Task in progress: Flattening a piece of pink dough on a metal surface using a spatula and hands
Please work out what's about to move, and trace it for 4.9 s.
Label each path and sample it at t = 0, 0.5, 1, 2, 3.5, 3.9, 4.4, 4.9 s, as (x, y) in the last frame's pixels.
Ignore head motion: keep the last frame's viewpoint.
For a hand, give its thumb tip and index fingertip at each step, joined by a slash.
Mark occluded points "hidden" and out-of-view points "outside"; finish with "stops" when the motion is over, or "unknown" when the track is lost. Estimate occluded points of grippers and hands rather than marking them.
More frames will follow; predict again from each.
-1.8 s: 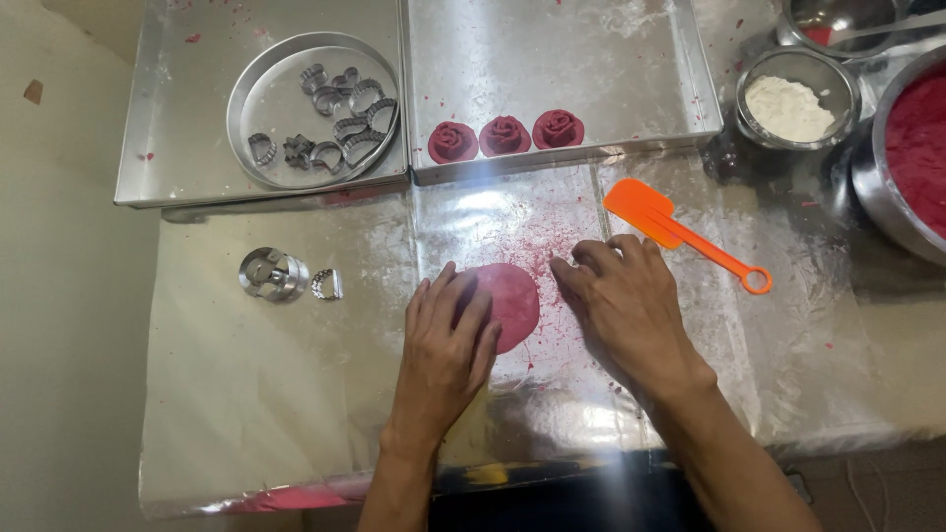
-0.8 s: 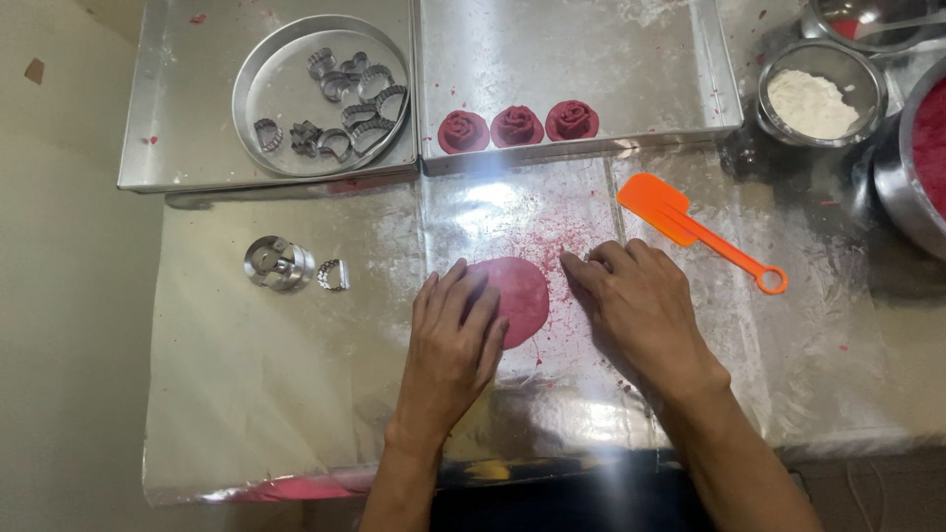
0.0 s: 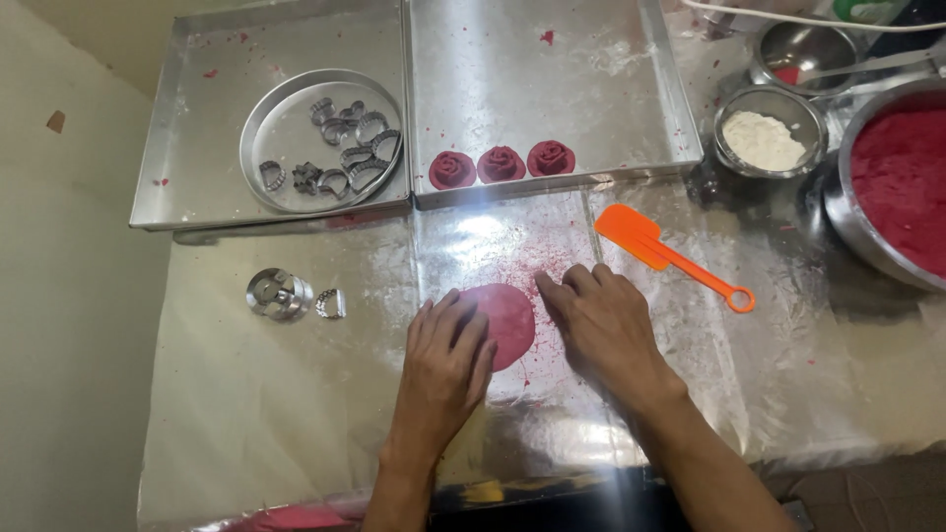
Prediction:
left hand: (491, 341)/(486, 322) (491, 345)/(489, 329) (494, 347)/(489, 325) (494, 346)/(490, 326) (494, 346)/(493, 324) (475, 336)/(472, 317) (448, 324)/(438, 312) (452, 324)/(443, 313)
right hand: (550, 301)/(538, 277) (542, 286)/(549, 289) (543, 274)/(550, 284) (546, 274)/(554, 283) (575, 284)/(555, 285) (554, 273)/(556, 281) (545, 277)/(560, 280) (555, 268)/(571, 273)

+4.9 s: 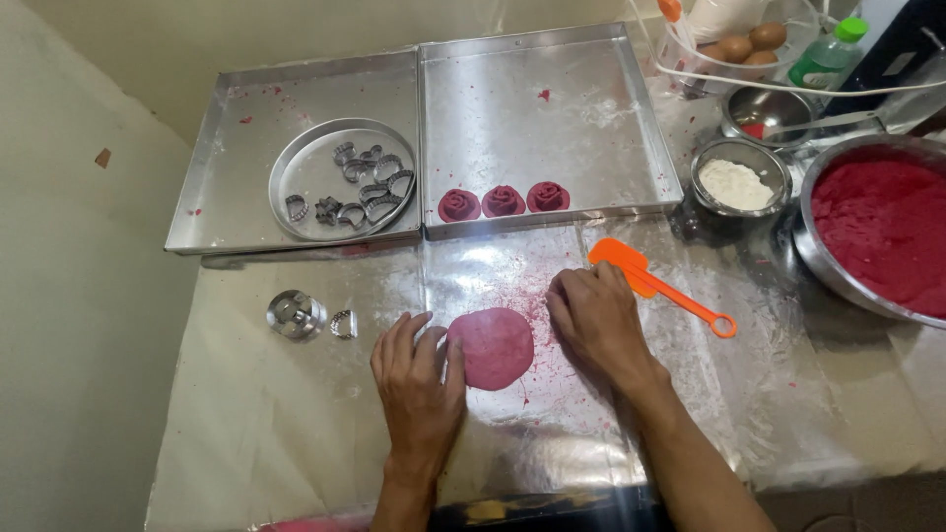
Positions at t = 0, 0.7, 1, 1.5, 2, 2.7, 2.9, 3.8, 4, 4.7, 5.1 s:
left hand: (454, 342)/(447, 332) (457, 343)/(448, 332) (457, 344)/(448, 333) (460, 346)/(453, 334) (462, 347)/(453, 334) (486, 353)/(481, 330) (471, 345)/(461, 332) (467, 357)/(477, 331) (466, 355)/(478, 328) (466, 356)/(476, 320) (494, 356)/(484, 332)
right hand: (550, 294)/(565, 300) (547, 316)/(539, 306) (538, 312)/(545, 306) (537, 299)/(552, 306) (539, 297)/(552, 305) (518, 314)/(532, 316) (507, 338)/(509, 311) (514, 335)/(518, 326) stops

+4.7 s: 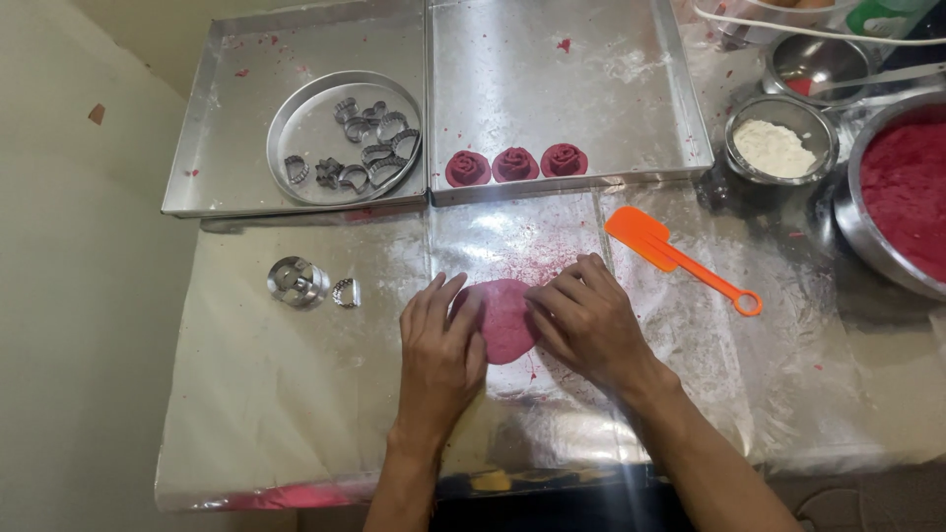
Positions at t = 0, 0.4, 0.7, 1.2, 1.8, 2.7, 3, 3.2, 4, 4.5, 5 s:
left hand: (473, 329)/(485, 292) (502, 330)/(492, 305) (501, 333)/(490, 298) (501, 332)/(488, 292) (454, 331)/(462, 302) (523, 348)/(465, 272) (533, 357)/(487, 271) (530, 356)/(479, 269) (443, 340)/(447, 264) (434, 352)/(438, 281) (494, 366)/(473, 288)
right hand: (527, 302)/(526, 298) (528, 303)/(531, 300) (529, 303)/(535, 304) (528, 305)/(533, 301) (507, 328)/(496, 302) (535, 304)/(518, 283) (542, 308)/(521, 287) (548, 298)/(534, 295) (567, 303)/(545, 303) (544, 330)/(542, 282) (537, 341)/(530, 287)

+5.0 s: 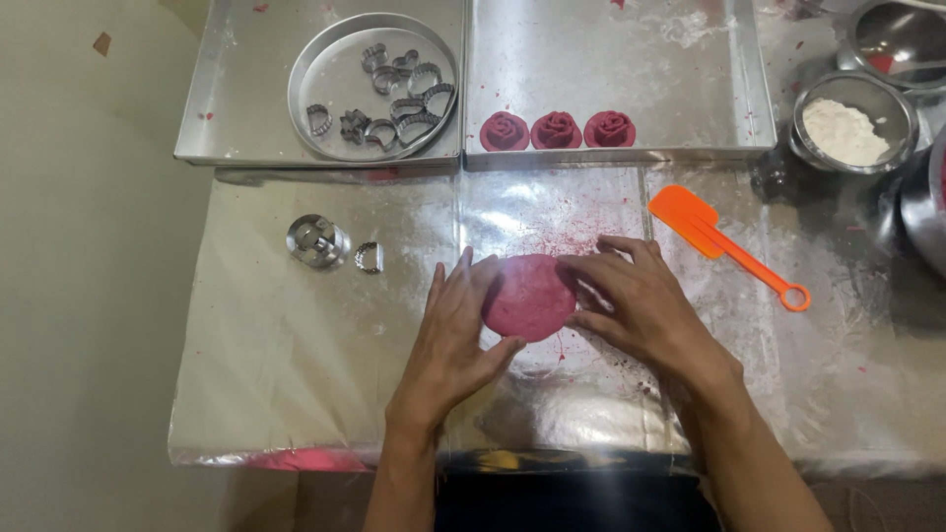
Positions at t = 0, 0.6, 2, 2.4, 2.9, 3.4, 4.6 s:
left hand: (523, 344)/(508, 261) (544, 342)/(517, 257) (553, 337)/(513, 253) (554, 337)/(514, 254) (556, 337)/(517, 258) (552, 328)/(515, 255) (551, 328)/(521, 263)
right hand: (567, 321)/(564, 264) (749, 215)/(770, 205) (620, 288)/(618, 228) (622, 289)/(616, 230) (621, 289)/(618, 238) (635, 295)/(623, 264) (619, 296)/(623, 278)

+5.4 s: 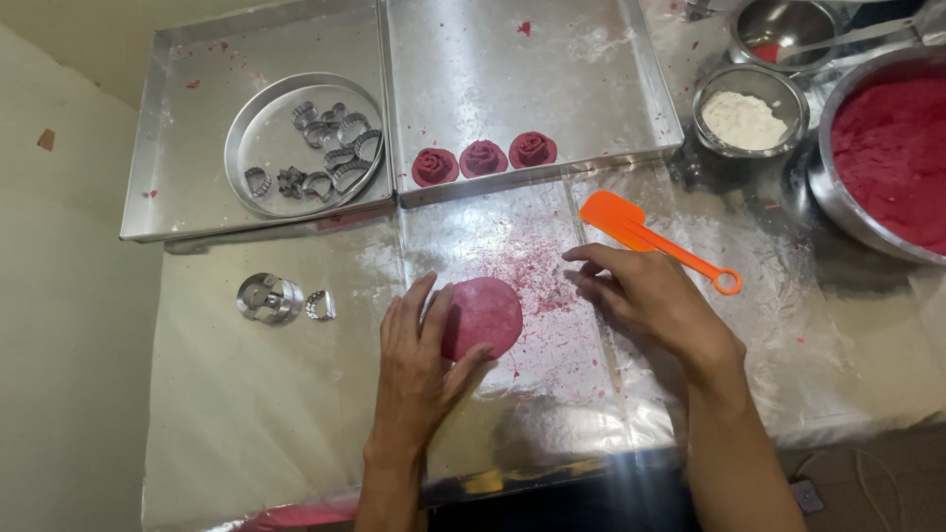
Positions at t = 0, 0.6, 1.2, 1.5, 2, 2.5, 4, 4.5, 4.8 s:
left hand: (493, 347)/(453, 288) (496, 347)/(454, 289) (496, 347)/(456, 290) (493, 346)/(457, 290) (492, 347)/(454, 291) (479, 346)/(451, 303) (433, 337)/(429, 327) (375, 316)/(377, 315) (371, 319)/(374, 318)
right hand: (577, 286)/(569, 263) (567, 312)/(552, 284) (566, 311)/(555, 280) (569, 306)/(568, 296) (580, 312)/(563, 296) (655, 257)/(640, 204) (599, 257)/(615, 253) (594, 249)/(608, 243) (599, 246)/(612, 245)

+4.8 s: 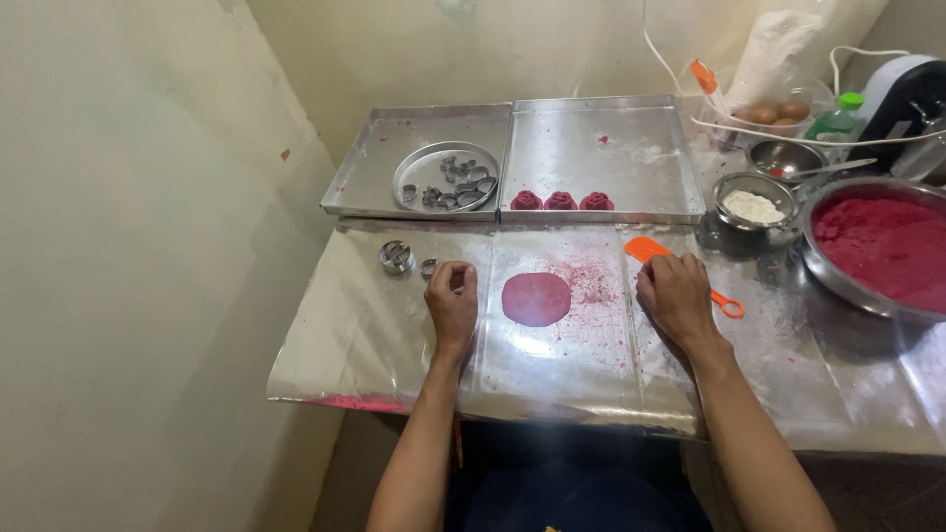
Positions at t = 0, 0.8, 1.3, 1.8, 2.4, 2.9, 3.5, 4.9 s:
left hand: (470, 269)/(472, 270) (468, 268)/(471, 270) (473, 269)/(476, 271) (553, 330)/(541, 285) (559, 328)/(530, 267) (555, 330)/(531, 276) (583, 251)/(589, 229) (544, 236)/(569, 236)
right hand: (640, 273)/(651, 275) (660, 257)/(668, 262) (654, 254)/(667, 271) (652, 257)/(675, 276) (659, 259)/(671, 263) (664, 268)/(667, 259) (661, 262)/(662, 261) (599, 179)/(593, 173)

